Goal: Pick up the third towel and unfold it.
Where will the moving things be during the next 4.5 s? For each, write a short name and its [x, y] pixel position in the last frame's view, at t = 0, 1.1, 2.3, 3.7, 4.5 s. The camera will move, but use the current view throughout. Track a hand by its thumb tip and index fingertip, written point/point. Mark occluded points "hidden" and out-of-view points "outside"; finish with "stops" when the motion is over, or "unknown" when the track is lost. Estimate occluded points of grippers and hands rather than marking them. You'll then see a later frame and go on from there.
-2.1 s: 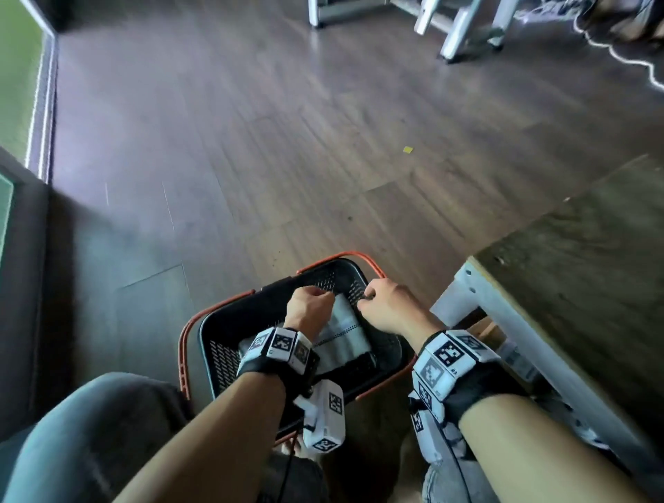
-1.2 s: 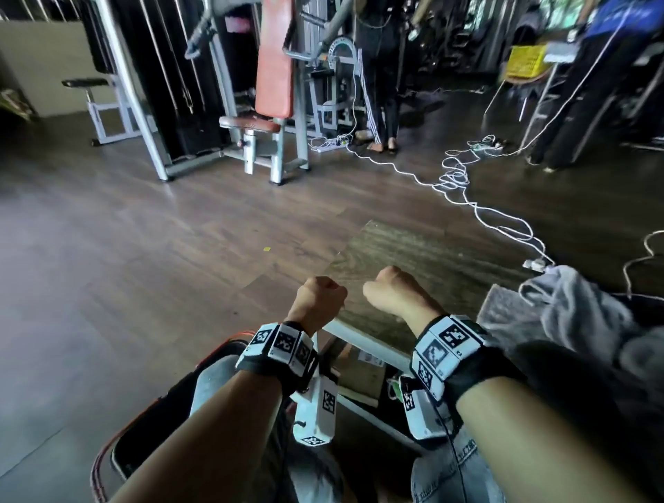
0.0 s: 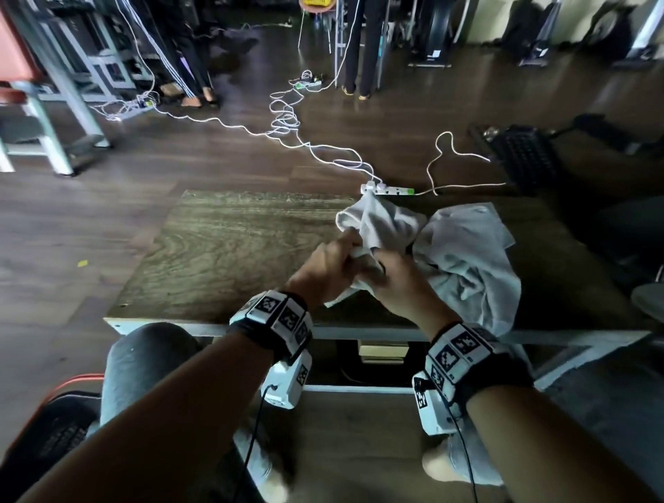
white towel with checkered stripe: [378, 230] [328, 257] [326, 242] [325, 253] [329, 290]
left hand: [369, 262]/[361, 252] [346, 220]/[334, 184] [320, 219]/[303, 229] [280, 238]/[274, 230] [259, 285]/[248, 304]
right hand: [356, 272]/[362, 272] [348, 202]/[351, 218] [351, 190]/[348, 178] [347, 206]/[362, 219] [395, 253]/[393, 258]

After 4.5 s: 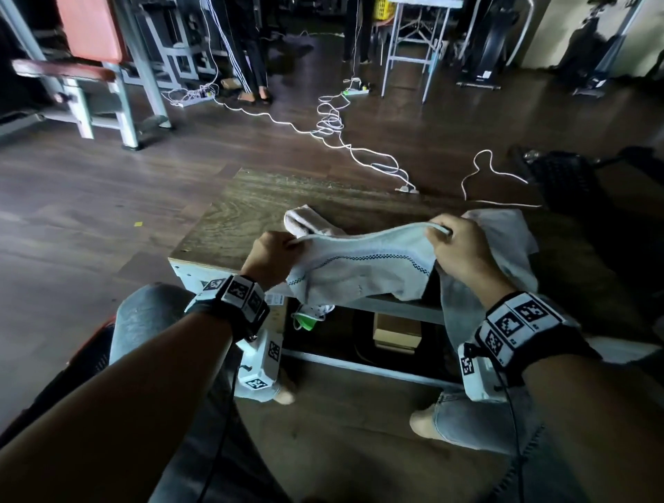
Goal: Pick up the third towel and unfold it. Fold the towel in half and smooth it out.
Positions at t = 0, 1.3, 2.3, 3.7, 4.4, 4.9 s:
white towel with checkered stripe: [358, 264] [358, 128] [369, 200] [357, 249] stops
left hand: [303, 244]/[292, 258] [306, 102]/[313, 98] [303, 192]/[305, 193] [316, 183]/[309, 194] [312, 209]/[315, 206] [305, 214]/[300, 210]
right hand: [424, 232]/[421, 236] [421, 111]/[420, 114] [438, 210]/[437, 214] [412, 194]/[415, 201] [403, 209]/[403, 206] [405, 225]/[400, 224]

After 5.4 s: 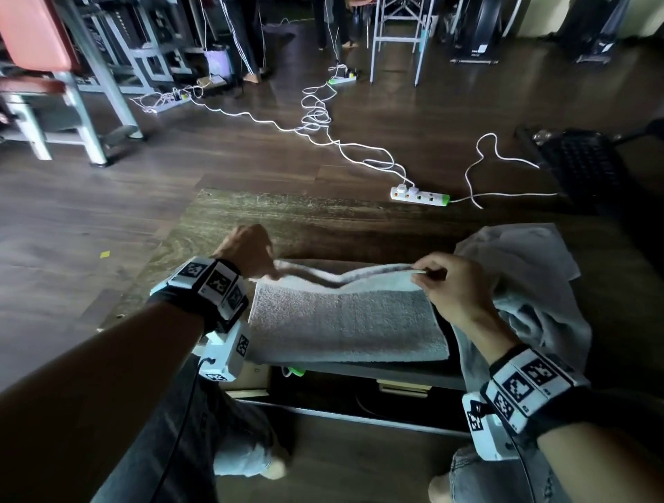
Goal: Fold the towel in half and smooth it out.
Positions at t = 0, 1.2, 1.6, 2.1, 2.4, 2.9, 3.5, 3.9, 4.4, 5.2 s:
white towel with checkered stripe: [348, 314] [364, 310] [366, 308] [365, 308] [364, 309] [365, 309] [351, 307] [345, 298] [346, 300] [327, 154]
left hand: [287, 276]/[282, 259] [386, 259]/[386, 252] [388, 264]/[389, 255] [386, 262]/[389, 252] [388, 261]/[389, 255] [385, 270]/[381, 262] [317, 282]/[318, 273] [271, 261]/[263, 253] [242, 259]/[238, 248] [178, 77]/[192, 74]
right hand: [410, 275]/[409, 265] [393, 256]/[395, 247] [393, 257]/[394, 246] [393, 254]/[391, 248] [392, 253]/[389, 248] [395, 248]/[392, 243] [423, 236]/[421, 230] [446, 217]/[446, 211] [465, 213]/[462, 208] [475, 75]/[469, 66]

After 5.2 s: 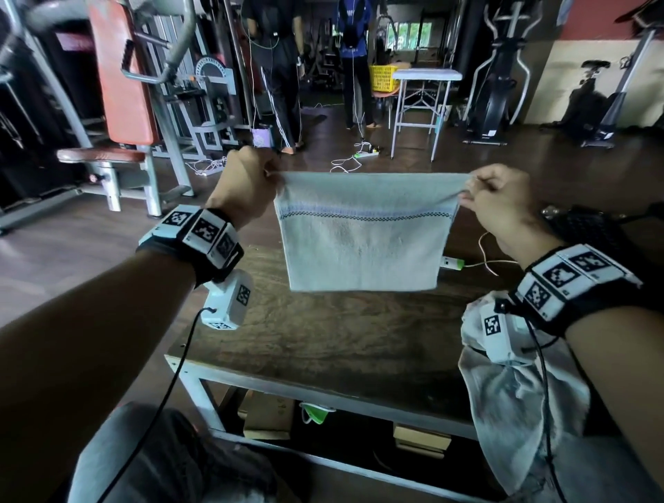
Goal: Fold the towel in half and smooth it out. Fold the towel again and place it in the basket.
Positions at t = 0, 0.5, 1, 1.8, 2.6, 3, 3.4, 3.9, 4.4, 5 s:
white towel with checkered stripe: [365, 230] [358, 342] [355, 365] [354, 350] [356, 332] [357, 345] stops
left hand: [273, 180]/[281, 177] [288, 344]/[281, 346] [277, 360]/[276, 362] [293, 319]/[288, 317] [277, 352]/[279, 348] [300, 345]/[277, 367] [291, 348]/[271, 370] [318, 381]/[320, 365] [355, 335]/[352, 317] [348, 339]/[337, 313]
right hand: [470, 185]/[466, 179] [441, 335]/[436, 340] [432, 346]/[430, 351] [414, 318]/[412, 320] [447, 359]/[434, 350] [431, 361]/[437, 370] [449, 365]/[449, 372] [408, 377]/[404, 365] [362, 345]/[358, 326] [371, 341]/[380, 318]

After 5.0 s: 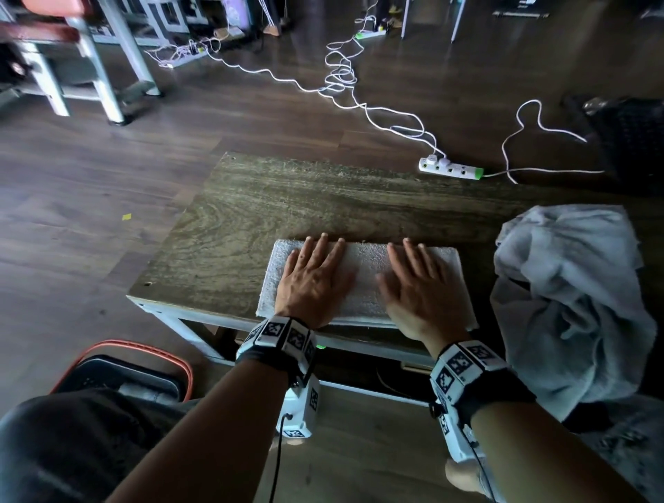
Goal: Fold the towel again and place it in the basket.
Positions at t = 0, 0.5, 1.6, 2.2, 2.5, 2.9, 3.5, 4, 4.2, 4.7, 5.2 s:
white towel with checkered stripe: [365, 282] [357, 281] [370, 286] [379, 291] [368, 312] [372, 309] [380, 295] [359, 284] [344, 281] stops
left hand: [352, 272]/[338, 239] [320, 273]/[302, 240] [333, 294]/[321, 269] [336, 288]/[329, 286] [328, 281]/[307, 309] [344, 274]/[329, 290] [355, 249]/[338, 264] [358, 276]/[351, 271] [371, 302]/[368, 274] [382, 294]/[378, 276] [394, 309]/[388, 282]
right hand: [381, 275]/[393, 244] [396, 275]/[423, 245] [374, 379]/[373, 311] [407, 304]/[398, 307] [405, 303]/[403, 321] [411, 291]/[411, 314] [415, 287]/[434, 271] [412, 292]/[402, 299] [402, 304]/[388, 293] [385, 304]/[375, 283] [394, 308]/[392, 288]

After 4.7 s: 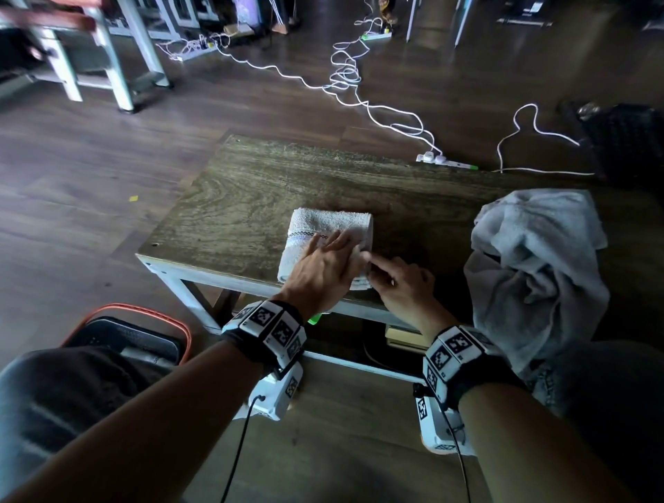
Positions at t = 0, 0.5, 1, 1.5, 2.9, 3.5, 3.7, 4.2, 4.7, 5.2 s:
white towel with checkered stripe: [327, 246] [329, 244] [329, 245] [331, 247] [329, 246] [327, 248] [328, 248] [320, 268] [225, 253] [37, 329]
left hand: [364, 253]/[363, 242] [375, 268]/[373, 250] [362, 258]/[364, 245] [368, 283]/[348, 227] [324, 240]/[321, 214] [302, 239]/[293, 213] [308, 237]/[288, 222] [306, 250]/[299, 248] [190, 233]/[174, 234] outside
right hand: [369, 268]/[361, 250] [377, 272]/[377, 255] [380, 273]/[376, 259] [374, 247]/[371, 240] [334, 239]/[342, 214] [344, 240]/[370, 215] [343, 243]/[374, 222] [341, 264]/[359, 252] [274, 253]/[289, 214] [88, 291]/[91, 277]

